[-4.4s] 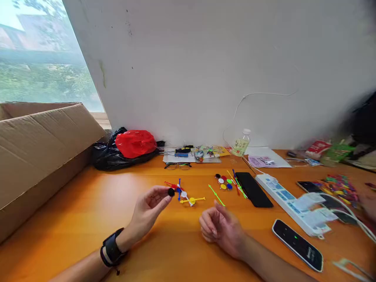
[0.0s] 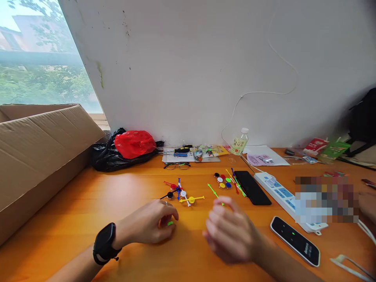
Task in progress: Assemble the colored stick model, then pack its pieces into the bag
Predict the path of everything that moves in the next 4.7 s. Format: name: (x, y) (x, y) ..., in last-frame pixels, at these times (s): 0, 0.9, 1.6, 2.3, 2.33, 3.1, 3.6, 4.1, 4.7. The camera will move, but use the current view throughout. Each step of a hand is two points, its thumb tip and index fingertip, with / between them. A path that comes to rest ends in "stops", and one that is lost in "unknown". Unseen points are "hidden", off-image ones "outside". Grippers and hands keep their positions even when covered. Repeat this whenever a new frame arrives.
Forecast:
green round connector disc: (170, 223) (193, 222) (191, 222) (191, 223) (191, 224) (190, 223) stops
green arrow stick: (216, 195) (216, 195) (216, 194) (216, 194) (216, 194) (214, 192) (212, 192) (208, 193) (194, 224)
left hand: (168, 227)/(170, 230) (194, 226)/(198, 224) (198, 232)/(193, 224) (199, 234)/(194, 225) (199, 234)/(194, 225) (197, 232)/(193, 226) (199, 230)/(194, 224) (196, 226)/(197, 219) (199, 233)/(202, 222)
right hand: (207, 230)/(203, 229) (212, 193)/(206, 190) (214, 192)/(211, 193) (212, 194)/(207, 193) (213, 194)/(208, 193) (219, 193)/(217, 197) (214, 189)/(212, 195) (209, 195)/(207, 195) (196, 226)/(199, 225)

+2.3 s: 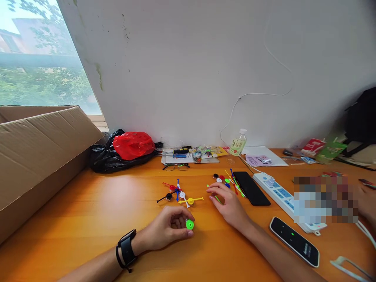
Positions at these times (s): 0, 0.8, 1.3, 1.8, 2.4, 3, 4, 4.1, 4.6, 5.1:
green arrow stick: (214, 195) (213, 193) (211, 193) (206, 193) (193, 225) (192, 216) (191, 227) (190, 227) (193, 229) hidden
left hand: (198, 235)/(193, 227) (196, 233)/(192, 228) (198, 231)/(193, 225) (195, 227)/(196, 220) (197, 234)/(201, 223) (195, 227)/(199, 219) (194, 227)/(197, 232) (194, 228)/(196, 234) (193, 232)/(196, 236) (193, 231)/(198, 234)
right hand: (212, 194)/(207, 194) (218, 194)/(216, 197) (213, 190)/(211, 196) (208, 196)/(206, 196) (194, 227)/(198, 226) (199, 220)/(196, 222) (197, 229)/(194, 224) (197, 230)/(194, 225) (198, 233)/(195, 229) (197, 231)/(196, 231)

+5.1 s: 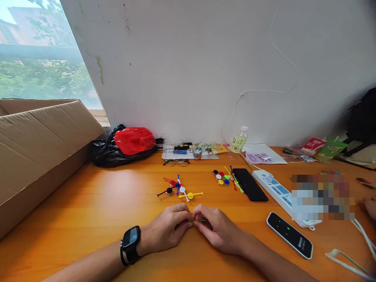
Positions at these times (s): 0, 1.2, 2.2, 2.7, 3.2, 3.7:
left hand: (193, 223)/(198, 226) (185, 212)/(185, 214) (182, 212)/(179, 217) (183, 213)/(181, 217) (187, 213)/(189, 209) (188, 213)/(191, 209)
right hand: (197, 224)/(196, 223) (200, 204)/(197, 202) (214, 187)/(225, 215) (211, 193)/(202, 190) (211, 198)/(197, 197) (208, 200)/(198, 194)

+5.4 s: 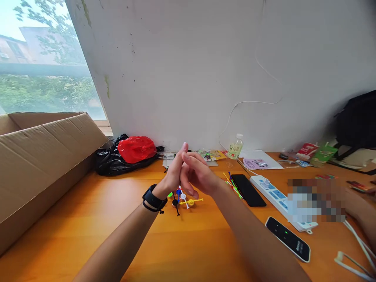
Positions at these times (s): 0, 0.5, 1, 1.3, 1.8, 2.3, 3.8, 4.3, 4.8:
clear plastic bag: hidden hidden hidden (180, 150) (180, 154) (184, 175) (190, 149) (191, 159) (197, 158)
left hand: (187, 143)/(202, 170) (173, 144)/(178, 163) (176, 146)/(177, 155) (165, 166)/(167, 163) (166, 149)/(168, 148) (176, 163)/(178, 155) (185, 156)/(183, 153) (195, 164)/(183, 171) (191, 167)/(197, 163)
right hand: (180, 154)/(190, 192) (179, 149)/(181, 169) (174, 152)/(176, 150) (195, 139)/(194, 143) (193, 144)/(194, 142) (194, 172)/(196, 174) (191, 161)/(192, 159) (198, 158)/(198, 145) (204, 157)/(205, 157)

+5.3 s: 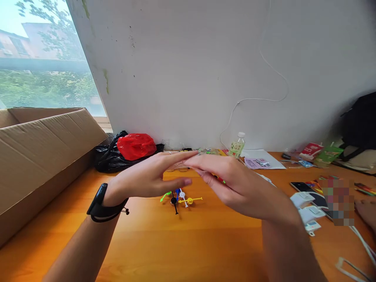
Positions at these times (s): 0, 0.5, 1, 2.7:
clear plastic bag: (184, 165) (179, 186) (186, 193) (192, 212)
left hand: (191, 182)/(201, 159) (181, 218)/(203, 166) (183, 214)/(207, 169) (180, 236)/(213, 193)
right hand: (201, 175)/(179, 172) (210, 203)/(175, 201) (217, 213)/(188, 207) outside/(162, 215)

